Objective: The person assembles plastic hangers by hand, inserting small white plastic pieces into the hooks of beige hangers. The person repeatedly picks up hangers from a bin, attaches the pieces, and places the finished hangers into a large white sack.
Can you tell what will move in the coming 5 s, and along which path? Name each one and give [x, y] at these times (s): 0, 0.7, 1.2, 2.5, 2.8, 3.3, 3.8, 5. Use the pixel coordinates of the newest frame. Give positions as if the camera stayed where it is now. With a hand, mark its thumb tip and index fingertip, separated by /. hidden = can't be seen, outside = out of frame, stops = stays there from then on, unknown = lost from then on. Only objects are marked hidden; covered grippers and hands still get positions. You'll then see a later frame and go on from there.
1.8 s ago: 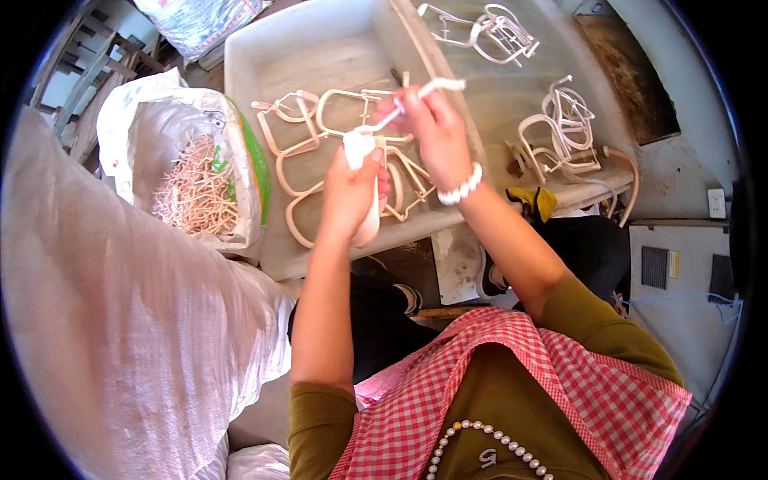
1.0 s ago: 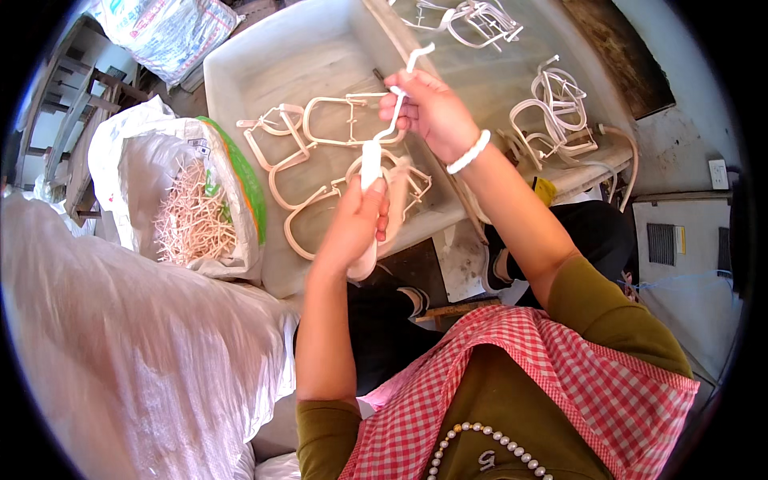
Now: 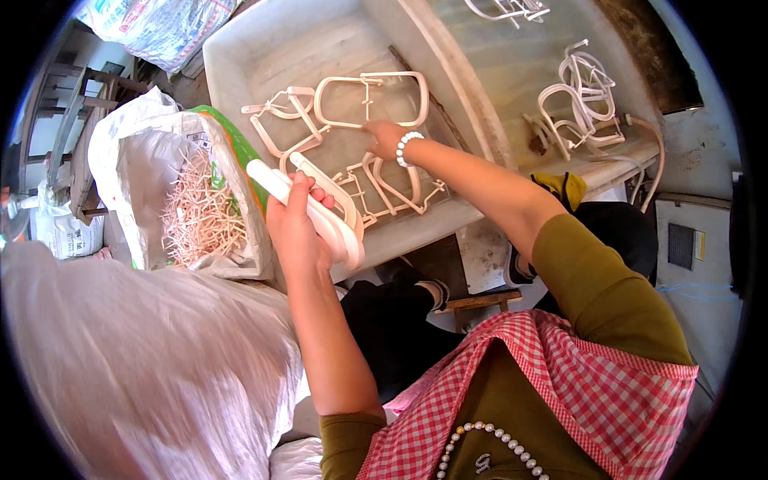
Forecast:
bunch of beige plastic hangers: [318, 214] [317, 208] [313, 208] [358, 206] [341, 192] [354, 202] [379, 198] [361, 181]
joined pair of beige hangers: [396, 186] [396, 186] [406, 176] hidden hidden hidden outside [465, 471]
white plastic sprue piece: hidden hidden hidden hidden [388, 100] [378, 139] [409, 96] [445, 140]
left hand: [297, 172]/[301, 178] [300, 172]/[300, 178] [297, 174]/[296, 179] [366, 175]/[363, 164] [408, 201]/[391, 185] [408, 198]/[403, 187] [414, 205]/[408, 196] [398, 185]/[390, 184]
right hand: [367, 146]/[365, 131] [405, 154]/[403, 147] [401, 153]/[394, 150] [419, 189]/[407, 161] [394, 95]/[383, 108] [400, 185]/[398, 172] [422, 140]/[410, 111] [450, 153]/[436, 126]

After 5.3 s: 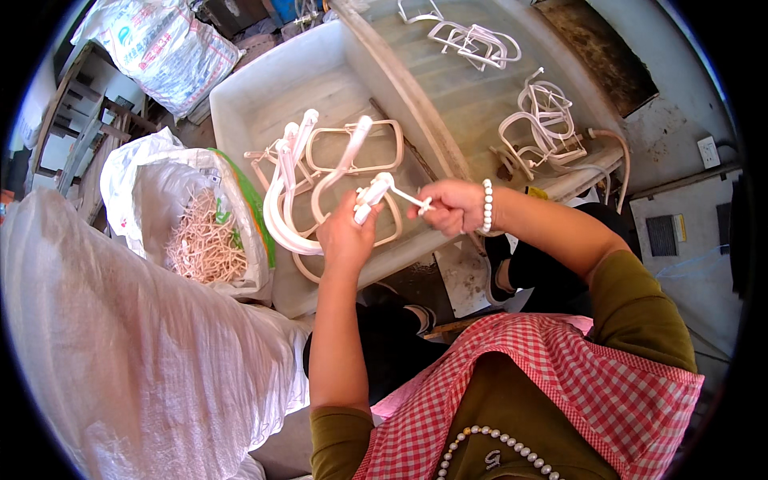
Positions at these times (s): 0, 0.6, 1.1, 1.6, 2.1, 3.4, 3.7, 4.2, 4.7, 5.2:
bunch of beige plastic hangers: [318, 198] [345, 229] [293, 234] [303, 233] [333, 229] [321, 217] [323, 216] [327, 212] [357, 215] [373, 231]
white plastic sprue piece: [415, 200] [537, 19] hidden hidden hidden hidden hidden hidden hidden hidden
joined pair of beige hangers: [366, 234] [366, 234] [353, 234] [343, 198] [372, 201] [401, 183] [411, 131] [391, 147] [395, 142] [421, 81]
white plastic sprue piece: hidden hidden [345, 219] [328, 178] [311, 136] [359, 168] [350, 161] [348, 133] [364, 119] [368, 148]
left hand: [379, 208]/[361, 200] [331, 195]/[334, 195] [278, 207]/[271, 208] [293, 203]/[288, 205] [307, 197]/[317, 185] [331, 210]/[328, 206] [332, 200]/[325, 198] [342, 200]/[334, 196] [367, 195]/[363, 194] [372, 207]/[370, 205]
right hand: [418, 203]/[416, 216] outside [371, 201]/[384, 192] [359, 194]/[357, 191] [389, 264]/[368, 247] [441, 194]/[440, 184] [420, 177]/[427, 169] [390, 131]/[390, 146] [395, 101]/[389, 120] [397, 129]/[403, 124]

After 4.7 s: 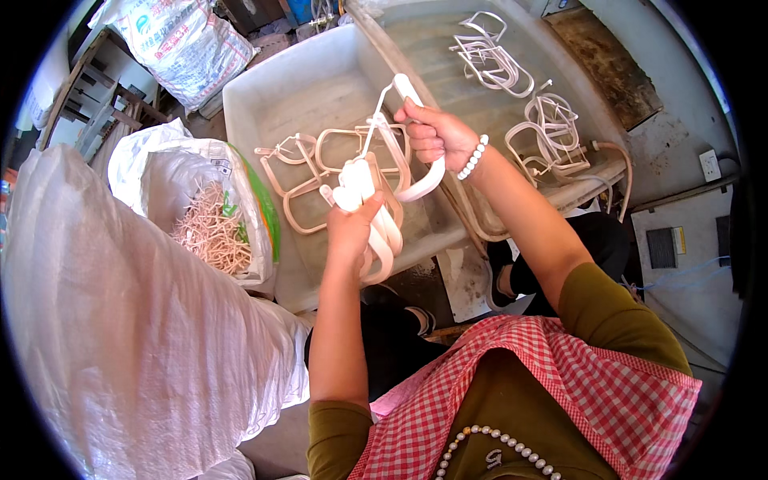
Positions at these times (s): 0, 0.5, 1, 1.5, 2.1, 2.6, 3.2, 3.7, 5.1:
bunch of beige plastic hangers: [366, 210] [380, 226] [369, 213] [376, 208] [376, 223] [346, 221] [344, 213] [337, 218] [402, 237]
joined pair of beige hangers: [406, 142] [433, 85] [406, 158] [402, 160] hidden hidden hidden hidden hidden
white plastic sprue piece: [377, 118] [379, 148] hidden hidden [442, 68] hidden hidden hidden hidden
joined pair of beige hangers: [358, 149] [358, 149] [358, 149] [358, 149] [358, 149] [358, 149] [358, 153] [351, 157] [432, 182]
white plastic sprue piece: hidden hidden hidden hidden hidden hidden [358, 153] hidden [415, 174]
left hand: [377, 191]/[372, 190] [381, 203]/[378, 201] [371, 191]/[372, 183] [382, 189]/[375, 175] [385, 207]/[376, 200] [348, 198]/[337, 195] [339, 200]/[333, 201] [321, 197]/[328, 198] [374, 267]/[369, 224]
right hand: [408, 102]/[402, 120] [407, 130]/[414, 126] [389, 165]/[387, 172] [385, 147]/[363, 169] [427, 78]/[417, 77] [325, 83]/[323, 83] [389, 153]/[398, 159] [401, 181]/[390, 178] [462, 174]/[460, 163]

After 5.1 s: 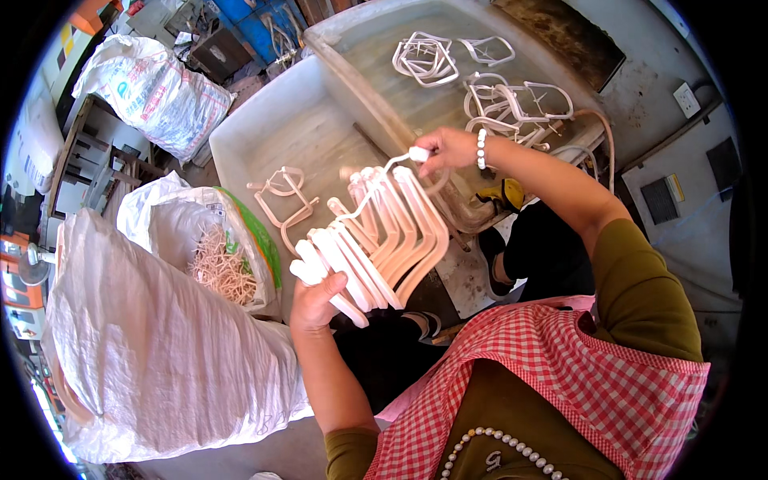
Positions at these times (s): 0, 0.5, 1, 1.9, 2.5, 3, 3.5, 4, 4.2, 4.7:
bunch of beige plastic hangers: [366, 246] [355, 239] [362, 246] [336, 218] [372, 260] [305, 263] [290, 262] [295, 271] [305, 261] [330, 240]
joined pair of beige hangers: [390, 192] [438, 111] [393, 189] hidden hidden hidden hidden hidden hidden hidden
white plastic sprue piece: [372, 188] hidden hidden [309, 264] hidden hidden hidden hidden hidden hidden
single beige plastic hanger: [292, 238] [292, 238] [292, 238] [292, 238] [292, 238] [292, 238] [291, 241] [351, 203] [366, 163] [393, 175]
left hand: [342, 276]/[338, 240] [344, 237]/[341, 227] [354, 234]/[352, 219] [375, 237]/[354, 218] [369, 234]/[358, 223] [303, 265]/[289, 267] [282, 270]/[259, 277] [282, 272]/[273, 273] [289, 262]/[285, 261] [307, 237]/[313, 218]
right hand: [422, 177]/[419, 168] [405, 127]/[412, 116] [346, 201]/[333, 214] [341, 277]/[326, 277] [207, 158]/[203, 125] [321, 242]/[322, 242] [284, 273]/[286, 267] [342, 210]/[350, 215] [368, 166]/[364, 170] [389, 208]/[384, 226]

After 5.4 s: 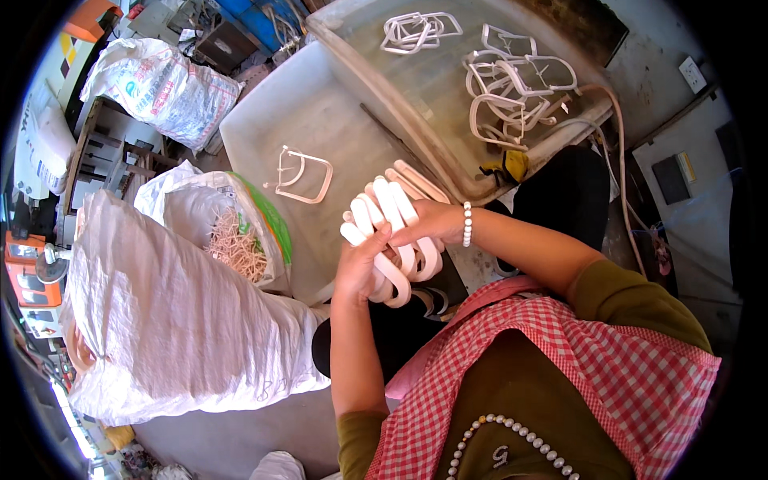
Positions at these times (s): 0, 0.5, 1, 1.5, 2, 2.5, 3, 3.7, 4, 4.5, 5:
bunch of beige plastic hangers: [394, 234] [422, 236] [401, 252] [391, 249] [364, 241] [352, 269] [391, 270] [382, 213] [393, 202] [363, 199] [308, 138]
single beige plastic hanger: [418, 192] [477, 195] hidden hidden hidden hidden hidden hidden hidden hidden hidden
bunch of beige plastic hangers: hidden hidden [462, 224] [457, 223] [495, 219] [493, 188] [426, 128] [433, 116] [399, 128] [392, 129] [399, 14]
left hand: [384, 223]/[384, 212] [403, 230]/[402, 222] [392, 219]/[392, 210] [369, 221]/[370, 211] [292, 238]/[302, 223] [315, 264]/[324, 246] [326, 243]/[346, 234] [375, 195]/[379, 192] [404, 186]/[405, 187] [397, 177]/[385, 185] [382, 58]/[355, 79]
right hand: [394, 239]/[374, 224] [438, 252]/[408, 218] [449, 233]/[418, 185] [448, 253]/[426, 231] [487, 211]/[476, 199] [508, 237]/[495, 214] [476, 214]/[464, 195] [448, 150]/[446, 136] [455, 184]/[448, 167] [436, 181]/[440, 175] [443, 69]/[449, 66]

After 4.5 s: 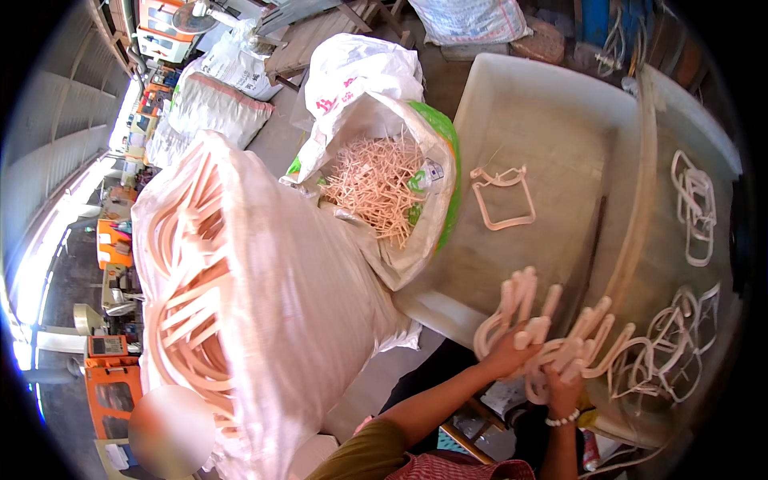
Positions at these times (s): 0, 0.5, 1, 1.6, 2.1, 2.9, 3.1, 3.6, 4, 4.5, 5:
bunch of beige plastic hangers: [514, 318] [501, 440] [68, 198] [141, 181] [209, 194] [169, 248] [172, 244] [160, 258] [187, 238] [172, 262] [160, 282]
bunch of beige plastic hangers: [578, 354] [647, 413] hidden hidden outside [531, 336] [535, 305] [532, 288] stops
large white woven sack: [264, 306] [264, 306] [264, 306] [264, 306] [264, 306] [264, 306] [264, 306] [264, 306] [264, 306] [265, 287] [215, 322]
left hand: [542, 350]/[535, 327] outside/[559, 458] [56, 371]/[43, 252] [154, 240]/[171, 182] [234, 256]/[247, 231] [182, 290]/[184, 269] [180, 306]/[174, 277] [183, 301]/[188, 280] [215, 312]/[209, 276] unknown
right hand: [552, 372]/[559, 370] [615, 430]/[628, 417] outside/[628, 479] outside outside [492, 366]/[494, 353] [503, 333]/[504, 327] [479, 344]/[491, 329] [330, 244]/[356, 247] [301, 189]/[324, 195] [207, 259]/[231, 271]

